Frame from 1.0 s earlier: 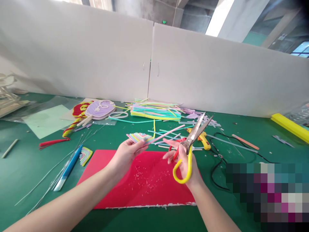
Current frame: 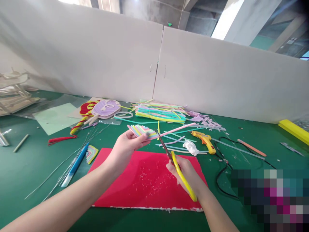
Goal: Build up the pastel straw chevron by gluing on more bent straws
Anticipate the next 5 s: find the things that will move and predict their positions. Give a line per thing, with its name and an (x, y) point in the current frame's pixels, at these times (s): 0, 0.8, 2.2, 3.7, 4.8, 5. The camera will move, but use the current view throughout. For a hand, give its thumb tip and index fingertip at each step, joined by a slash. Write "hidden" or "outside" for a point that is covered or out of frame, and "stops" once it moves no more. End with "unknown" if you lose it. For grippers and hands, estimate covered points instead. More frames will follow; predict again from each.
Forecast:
lilac-pink straw piece: (178, 129) (180, 135) (175, 136) (176, 135) (177, 135) (179, 135)
left hand: (150, 133)/(148, 131) (152, 136)/(149, 134) (154, 139)/(151, 137) (156, 144)/(156, 140) (155, 142)/(153, 137) (156, 144)/(155, 139)

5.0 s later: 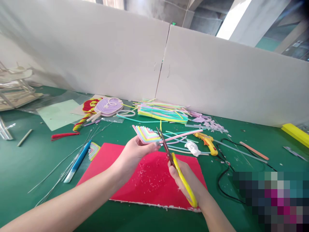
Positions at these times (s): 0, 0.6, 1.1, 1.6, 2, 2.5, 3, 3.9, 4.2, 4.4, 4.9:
pastel straw chevron: (147, 134) (147, 134) (148, 136) (149, 144) (149, 143) (152, 147) (154, 153) (149, 150) stops
yellow and red handled scissors: (170, 158) (172, 159) (179, 151) (184, 145) (185, 144) (187, 146) stops
lilac-pink straw piece: (182, 135) (180, 136) (169, 141) stops
bunch of pastel straws: (162, 107) (162, 107) (162, 107) (162, 107) (162, 107) (162, 107) (162, 107) (156, 106) (158, 96) (159, 88) (157, 96)
left hand: (160, 143)/(158, 138) (160, 144)/(158, 138) (161, 145)/(157, 139) (159, 149)/(155, 144) (158, 150)/(155, 144) (162, 156)/(159, 148) (158, 148)/(161, 149) (152, 142)/(155, 147) (152, 142)/(154, 145) (151, 142)/(154, 145) (148, 141)/(153, 144)
right hand: (165, 164)/(167, 172) (164, 164)/(167, 171) (171, 157)/(177, 165) (186, 152)/(187, 148) (192, 150)/(188, 144) (161, 149)/(159, 148) (163, 143)/(162, 144) (164, 105)/(165, 103) (168, 97)/(169, 96) (168, 95)/(172, 97) (168, 99)/(169, 96)

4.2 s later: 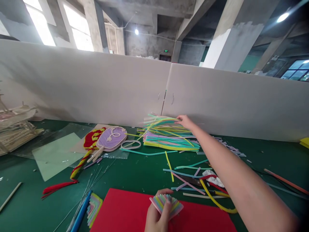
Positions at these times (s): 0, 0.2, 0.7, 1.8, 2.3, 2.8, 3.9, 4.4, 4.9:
pastel straw chevron: (167, 206) (167, 206) (167, 205) (180, 219) (173, 227) stops
bunch of pastel straws: (164, 121) (165, 114) (163, 122) (171, 132) stops
left hand: (171, 196)/(171, 193) (170, 196)/(171, 193) (165, 193)/(168, 189) (177, 205)/(179, 201) (169, 211)/(170, 199) (159, 209)/(166, 197) (161, 211)/(170, 210) (174, 227)/(173, 209) outside/(167, 195)
right hand: (174, 122)/(175, 120) (174, 120)/(179, 121) (175, 124)/(176, 120) (194, 223)/(190, 199) (195, 219)/(190, 198) (196, 222)/(191, 200) (192, 184)/(189, 185) (195, 179)/(193, 182) (204, 190)/(203, 190)

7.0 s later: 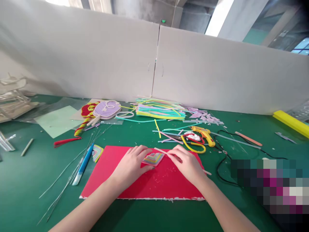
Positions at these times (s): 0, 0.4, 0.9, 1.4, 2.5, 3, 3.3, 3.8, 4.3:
pastel straw chevron: (154, 159) (158, 157) (160, 154) (157, 153) stops
pale pink straw: (181, 160) (182, 161) (181, 166) (171, 168) (168, 171) stops
left hand: (152, 163)/(153, 151) (155, 163)/(157, 154) (154, 159)/(158, 153) (152, 162)/(154, 165) (166, 191)/(155, 164) (164, 188)/(155, 163) (164, 189)/(155, 163) (139, 155)/(145, 148) (144, 154)/(147, 152)
right hand: (171, 155)/(168, 156) (174, 152)/(171, 154) (167, 160)/(163, 160) (160, 167)/(158, 166) (161, 165)/(162, 172) (160, 164)/(162, 171) (160, 165)/(161, 171) stops

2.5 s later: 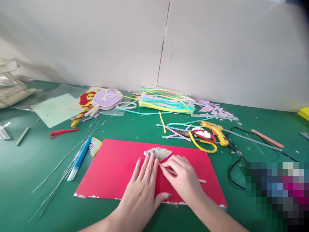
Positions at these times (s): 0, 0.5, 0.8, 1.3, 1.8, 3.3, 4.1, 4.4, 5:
left hand: (170, 194)/(158, 162) (168, 190)/(158, 161) (167, 191)/(158, 161) (141, 152)/(147, 144) (145, 152)/(149, 148) (169, 197)/(169, 158) (168, 190)/(165, 157) (157, 166)/(163, 154) (145, 150)/(149, 148)

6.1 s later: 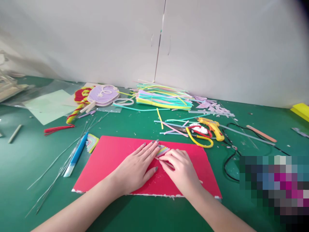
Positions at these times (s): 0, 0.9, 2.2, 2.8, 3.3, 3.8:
pale pink straw: (168, 166) (168, 165) (164, 156) (167, 152) stops
left hand: (157, 169)/(162, 148) (159, 171)/(162, 151) (159, 171)/(163, 152) (158, 170)/(164, 151) (158, 171)/(167, 153) (158, 170)/(168, 152)
right hand: (163, 160)/(160, 161) (163, 160)/(161, 160) (165, 157)/(159, 157) (167, 154)/(164, 155) (175, 149)/(173, 150) (174, 150)/(171, 150)

